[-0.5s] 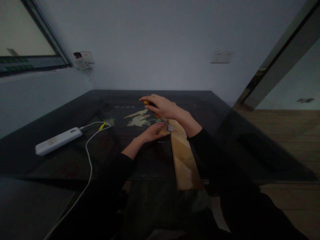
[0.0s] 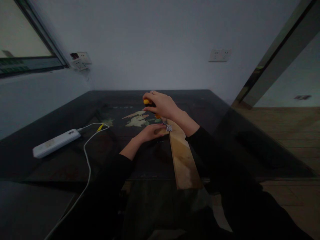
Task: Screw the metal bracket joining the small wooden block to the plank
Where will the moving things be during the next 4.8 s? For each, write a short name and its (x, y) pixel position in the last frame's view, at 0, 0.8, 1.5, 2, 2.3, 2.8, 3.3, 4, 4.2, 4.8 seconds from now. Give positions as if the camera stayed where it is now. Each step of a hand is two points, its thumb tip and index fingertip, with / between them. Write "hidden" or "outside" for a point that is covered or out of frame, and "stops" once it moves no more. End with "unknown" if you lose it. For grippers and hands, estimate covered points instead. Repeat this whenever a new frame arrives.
yellow and black screwdriver: (155, 113) (155, 113) (155, 112) (155, 113) (156, 109) (192, 103) (196, 113) stops
small metal screw: (160, 142) (160, 142) (160, 142) (160, 142) (160, 142) (160, 142) (162, 139) (165, 135) (166, 134) (167, 125)
left hand: (164, 135)/(167, 127) (163, 135)/(167, 127) (163, 135)/(167, 127) (163, 135)/(167, 128) (163, 135)/(168, 127) (163, 136)/(166, 126) (164, 141)/(163, 139) (164, 141)/(165, 142) (165, 136)/(167, 134) (167, 127)/(167, 126)
right hand: (145, 110)/(144, 101) (144, 110)/(145, 100) (146, 111)/(146, 100) (146, 111)/(147, 101) (146, 107)/(148, 96) (195, 96)/(198, 96) (205, 107)/(205, 111) (205, 109)/(206, 112) (207, 108)/(208, 111) (207, 108)/(208, 111)

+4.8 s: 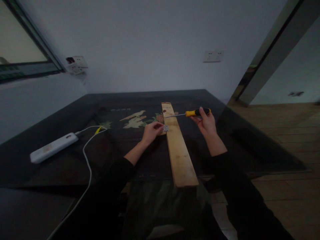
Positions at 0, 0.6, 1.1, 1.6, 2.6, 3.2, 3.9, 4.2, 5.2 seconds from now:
yellow and black screwdriver: (193, 113) (193, 113) (191, 114) (187, 115) (160, 105) (160, 106) (158, 106) (156, 107) (156, 110)
right hand: (201, 108)/(203, 111) (201, 107)/(203, 110) (195, 109)/(199, 108) (190, 111)/(196, 108) (153, 104)/(154, 92) (153, 104)/(153, 92) (154, 102)/(148, 92) (154, 104)/(146, 94) (150, 102)/(147, 98)

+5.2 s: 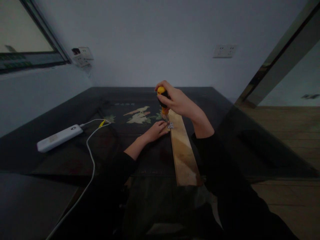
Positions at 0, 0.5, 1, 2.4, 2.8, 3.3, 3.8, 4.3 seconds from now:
right hand: (158, 97)/(155, 92) (156, 94)/(154, 92) (151, 99)/(146, 94) (149, 100)/(145, 90) (150, 95)/(145, 91) (150, 96)/(145, 92) (148, 98)/(147, 96) (147, 99)/(145, 95)

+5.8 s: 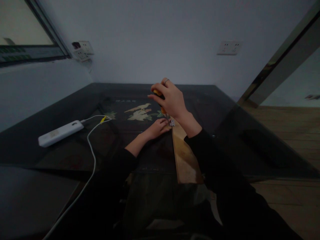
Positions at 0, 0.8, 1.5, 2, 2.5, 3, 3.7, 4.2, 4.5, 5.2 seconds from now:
right hand: (150, 93)/(150, 91) (153, 92)/(145, 90) (150, 93)/(150, 92) (149, 96)/(147, 94) (148, 95)/(146, 95) (150, 94)/(145, 92) (150, 94)/(150, 93) (151, 93)/(150, 92) (152, 93)/(146, 91) (146, 99)/(143, 97)

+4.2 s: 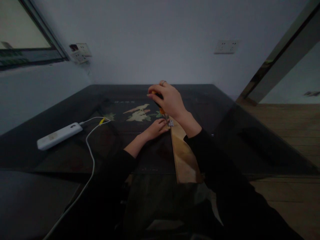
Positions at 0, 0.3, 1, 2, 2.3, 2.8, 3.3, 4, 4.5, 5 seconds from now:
yellow and black screwdriver: (159, 107) (158, 106) (154, 109) (156, 109) (156, 110) (156, 111) (156, 111) (156, 109) (176, 96) (221, 120)
right hand: (148, 93)/(147, 93) (149, 93)/(143, 92) (143, 100)/(140, 97) (144, 99)/(143, 96) (143, 101)/(145, 96) (144, 105)/(145, 99) (143, 105)/(146, 98) (144, 104)/(147, 94) (172, 85)/(176, 80) (224, 121)/(223, 115)

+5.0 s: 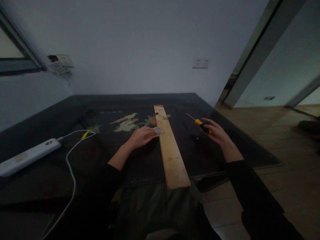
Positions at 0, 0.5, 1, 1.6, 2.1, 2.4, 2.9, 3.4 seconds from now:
yellow and black screwdriver: (202, 125) (204, 131) stops
long wooden plank: (169, 147) (169, 147) (169, 147) (169, 147) (169, 147) (170, 147) (174, 144) (182, 139)
small wooden block: hidden hidden hidden hidden (152, 133) (152, 133) (157, 131) (165, 128)
small metal bracket: (158, 131) (158, 131) (158, 131) (158, 131) (158, 130) (158, 130) (163, 128) (171, 126)
left hand: (154, 137)/(157, 134) (155, 137)/(159, 136) (155, 138)/(160, 137) (156, 134)/(160, 134) (161, 145)/(161, 137) (167, 145)/(166, 135) (174, 143)/(174, 133) (183, 140)/(183, 129)
right hand: (204, 125)/(203, 120) (203, 136)/(198, 131) (203, 136)/(198, 133) (201, 133)/(200, 129) (179, 135)/(177, 129) (170, 139)/(171, 131) (177, 137)/(175, 130) (185, 134)/(183, 128)

